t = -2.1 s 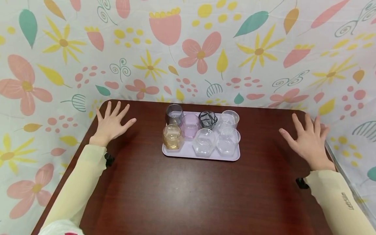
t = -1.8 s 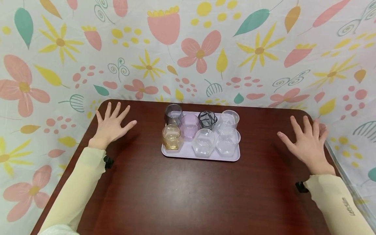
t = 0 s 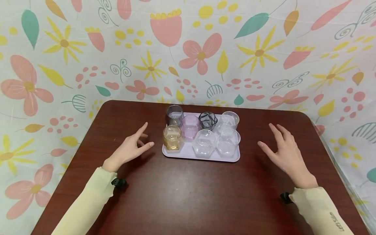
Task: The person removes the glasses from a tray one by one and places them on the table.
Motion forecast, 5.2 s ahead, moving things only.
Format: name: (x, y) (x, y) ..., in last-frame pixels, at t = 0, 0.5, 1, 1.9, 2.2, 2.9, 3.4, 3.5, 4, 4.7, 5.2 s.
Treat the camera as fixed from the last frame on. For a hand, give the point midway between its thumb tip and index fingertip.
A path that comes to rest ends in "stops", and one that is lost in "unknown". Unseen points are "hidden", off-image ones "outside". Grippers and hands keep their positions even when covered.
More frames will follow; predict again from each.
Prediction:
clear hexagonal glass: (228, 142) (228, 142) (228, 142) (228, 142) (228, 142) (228, 143) (229, 143) (230, 143) (243, 140) (257, 129) (255, 118)
left hand: (156, 134) (163, 138) (169, 140) stops
right hand: (271, 134) (258, 138) (250, 141) (241, 142) (239, 141) (237, 140) (238, 141) (239, 141) (252, 137) (267, 127) (265, 114)

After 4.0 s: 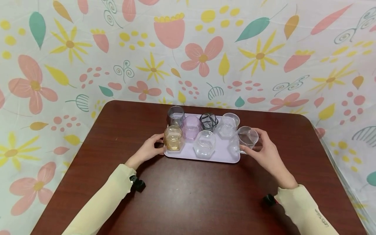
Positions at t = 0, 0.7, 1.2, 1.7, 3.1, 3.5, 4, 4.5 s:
clear hexagonal glass: (243, 142) (257, 131) (256, 120) (252, 114) stops
right hand: (252, 139) (267, 129) (266, 116) (262, 111) (265, 109) (268, 111) (258, 119) (244, 125)

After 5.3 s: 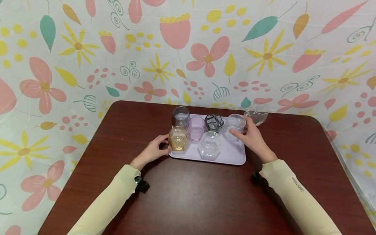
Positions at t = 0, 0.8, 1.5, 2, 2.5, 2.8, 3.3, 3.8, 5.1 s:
iridescent hexagonal glass: (234, 127) (235, 129) (248, 132) (263, 134) (272, 136) (278, 136) (283, 135) (284, 131) (281, 114)
right hand: (243, 123) (244, 125) (258, 129) (272, 132) (283, 134) (288, 134) (294, 132) (295, 128) (290, 108)

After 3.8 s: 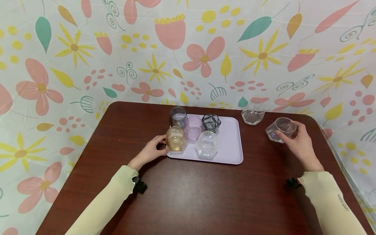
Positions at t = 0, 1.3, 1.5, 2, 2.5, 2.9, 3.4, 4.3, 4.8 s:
iridescent hexagonal glass: (281, 130) (277, 113) stops
right hand: (291, 127) (286, 107) (286, 108) (286, 110) (291, 115) (293, 120) (290, 125) (282, 135) (267, 139)

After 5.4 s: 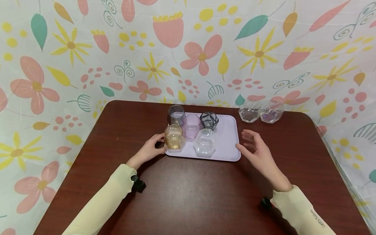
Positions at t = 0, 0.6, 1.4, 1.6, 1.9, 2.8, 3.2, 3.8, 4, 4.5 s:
gold-rimmed clear hexagonal glass: (205, 143) (205, 143) (205, 143) (205, 143) (206, 143) (209, 144) (213, 144) (224, 144) (229, 144) (244, 142)
right hand: (246, 139) (227, 138) (215, 139) (213, 139) (213, 139) (216, 140) (221, 140) (233, 140) (238, 140) (254, 139)

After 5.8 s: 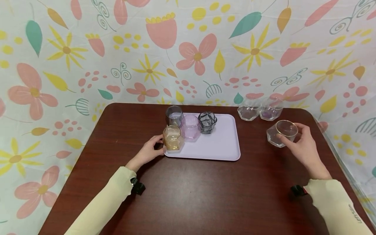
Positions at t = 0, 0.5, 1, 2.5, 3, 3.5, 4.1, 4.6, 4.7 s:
gold-rimmed clear hexagonal glass: (282, 133) (290, 129) (295, 120) (291, 110) stops
right hand: (293, 130) (301, 126) (306, 118) (306, 105) (304, 106) (306, 113) (301, 119) (295, 123) (295, 124)

